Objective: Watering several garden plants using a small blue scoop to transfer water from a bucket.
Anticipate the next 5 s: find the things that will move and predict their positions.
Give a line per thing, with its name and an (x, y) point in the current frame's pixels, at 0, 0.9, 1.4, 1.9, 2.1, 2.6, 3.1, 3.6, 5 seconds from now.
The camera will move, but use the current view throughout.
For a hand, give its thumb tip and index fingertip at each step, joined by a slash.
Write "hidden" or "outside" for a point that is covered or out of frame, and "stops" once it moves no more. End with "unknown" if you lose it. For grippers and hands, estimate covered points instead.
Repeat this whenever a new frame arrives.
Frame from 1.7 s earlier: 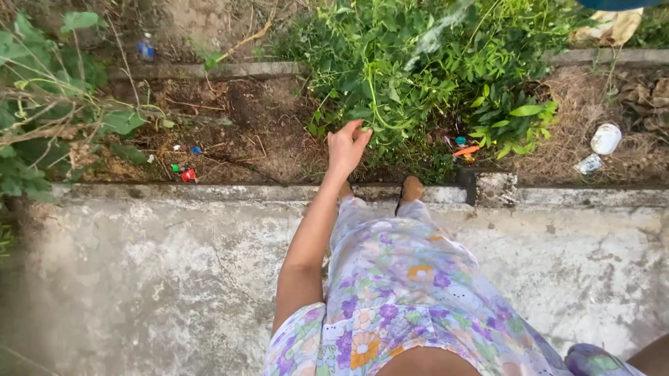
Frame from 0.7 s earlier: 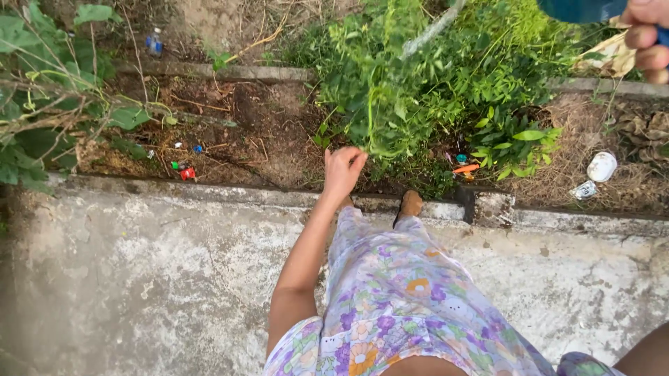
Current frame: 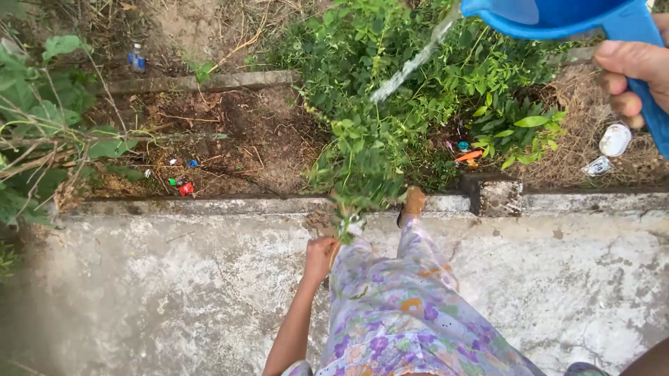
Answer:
blue plastic scoop: (554, 17) (589, 18) outside outside outside outside outside outside (398, 6)
bushy small-leaved vine plant: (366, 141) (374, 151) (376, 137) (379, 100) (408, 50) (408, 50) (416, 82) (387, 87) (358, 112)
left hand: (339, 244)/(339, 244) (341, 282)/(343, 280) (340, 288)/(342, 289) (333, 259)/(335, 261) (304, 225)/(302, 214) (395, 5)/outside (442, 61)/(437, 64) (389, 131)/(391, 129) (381, 147)/(381, 150)
right hand: (601, 47)/(602, 64) (616, 40)/(614, 56) (619, 37)/(621, 57) (595, 28)/(590, 34) (588, 28)/(584, 33) (597, 38)/(596, 48) (570, 47)/(570, 57) (537, 41)/(540, 53) (416, 50)/(423, 59)

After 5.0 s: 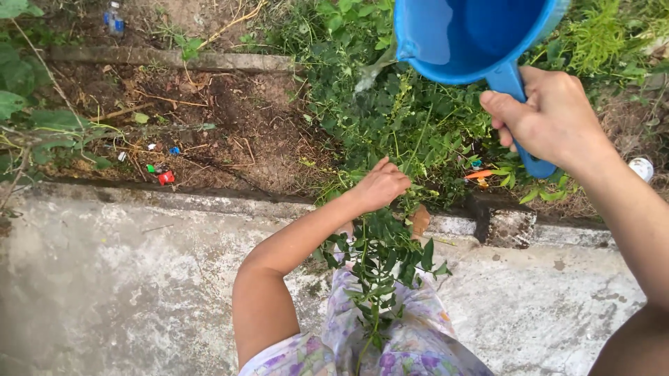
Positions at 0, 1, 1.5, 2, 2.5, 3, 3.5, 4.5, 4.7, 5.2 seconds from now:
blue plastic scoop: (476, 33) (623, 77) (668, 105) (652, 96) outside outside outside outside outside outside
bushy small-leaved vine plant: (385, 151) (420, 142) (443, 142) (449, 143) (458, 140) (466, 135) stops
left hand: (402, 186)/(402, 188) (399, 185)/(401, 185) (411, 190)/(413, 188) (416, 191)/(420, 187) (423, 195)/(426, 191) (424, 198)/(428, 192) (429, 200)/(435, 195) (421, 196)/(428, 192) stops
right hand: (490, 100)/(496, 114) (610, 142)/(612, 154) (651, 161)/(649, 164) (631, 162)/(629, 169) outside outside outside (666, 168)/(662, 173) (651, 163)/(650, 170) (654, 208)/(654, 216)

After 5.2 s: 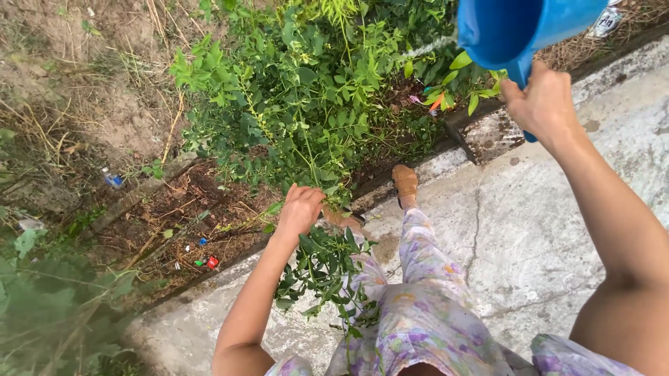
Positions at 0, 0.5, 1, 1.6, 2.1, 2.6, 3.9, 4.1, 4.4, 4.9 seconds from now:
blue plastic scoop: (517, 26) (605, 35) (514, 15) (352, 54) (225, 127) (265, 96) (547, 312) (552, 341) (593, 369) outside
bushy small-leaved vine plant: (305, 141) (310, 137) (303, 145) (293, 156) (288, 177) (290, 163) (323, 183) stops
left hand: (318, 205)/(323, 196) (325, 204)/(328, 194) (318, 207)/(323, 203) (323, 206)/(323, 202) (324, 208)/(326, 203) (324, 202)/(329, 200) (325, 304)/(312, 300) (365, 325)/(358, 314) (423, 308)/(420, 298) (644, 366)/(654, 356)
right hand: (513, 83)/(520, 89) (573, 93)/(579, 100) (505, 75)/(513, 74) (375, 117)/(386, 111) (281, 181)/(290, 171) (321, 143)/(331, 133) (532, 319)/(528, 325) (536, 345)/(532, 350) (572, 370)/(566, 373) outside

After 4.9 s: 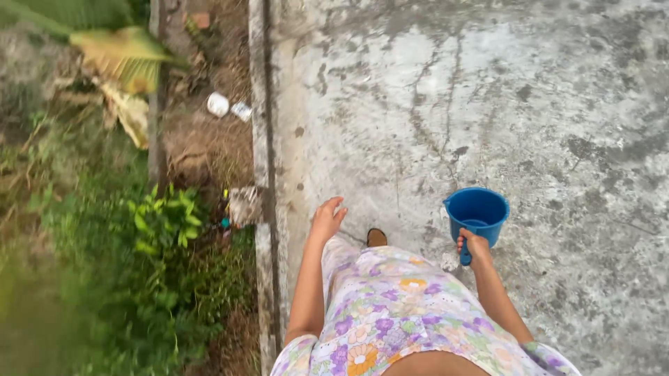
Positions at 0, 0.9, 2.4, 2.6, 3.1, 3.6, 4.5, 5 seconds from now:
blue plastic scoop: (477, 214) (460, 41) outside outside outside outside outside outside
left hand: (344, 210)/(342, 199) (361, 14)/(362, 7) outside outside outside outside outside outside
right hand: (461, 229)/(461, 235) (448, 52)/(445, 59) outside outside outside outside outside unknown

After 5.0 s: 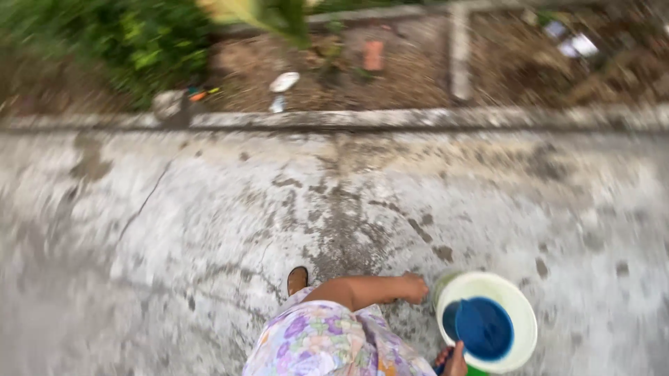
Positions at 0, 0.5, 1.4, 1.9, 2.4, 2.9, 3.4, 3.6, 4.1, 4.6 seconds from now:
blue plastic scoop: (450, 288) (419, 262) (71, 139) outside outside outside outside outside outside outside
left hand: (413, 292)/(418, 291) (282, 262)/(288, 243) (2, 235)/outside outside outside outside outside outside outside outside

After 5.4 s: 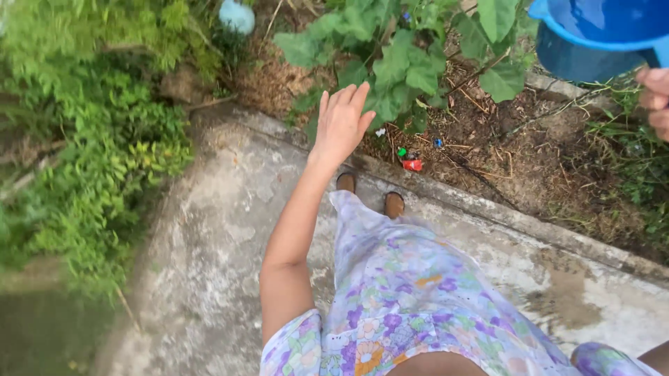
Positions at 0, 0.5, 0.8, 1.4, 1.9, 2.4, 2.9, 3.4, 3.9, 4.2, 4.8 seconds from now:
blue plastic scoop: (604, 31) (554, 4) (556, 5) (553, 5) outside outside outside outside outside outside outside
left hand: (369, 115)/(363, 83) (373, 52)/(376, 19) (384, 49)/(392, 27) (385, 47)/(386, 38) (387, 50)/(390, 39) (386, 48)/(385, 41) (386, 53)/(386, 48) (385, 58)/(388, 55) (384, 58)/(388, 54) (384, 58)/(388, 54) (380, 53)/(382, 51)
right hand: (652, 78)/(639, 78) (585, 36)/(585, 49) (585, 42)/(583, 51) (582, 34)/(578, 49) (589, 32)/(586, 49) outside outside outside outside outside outside

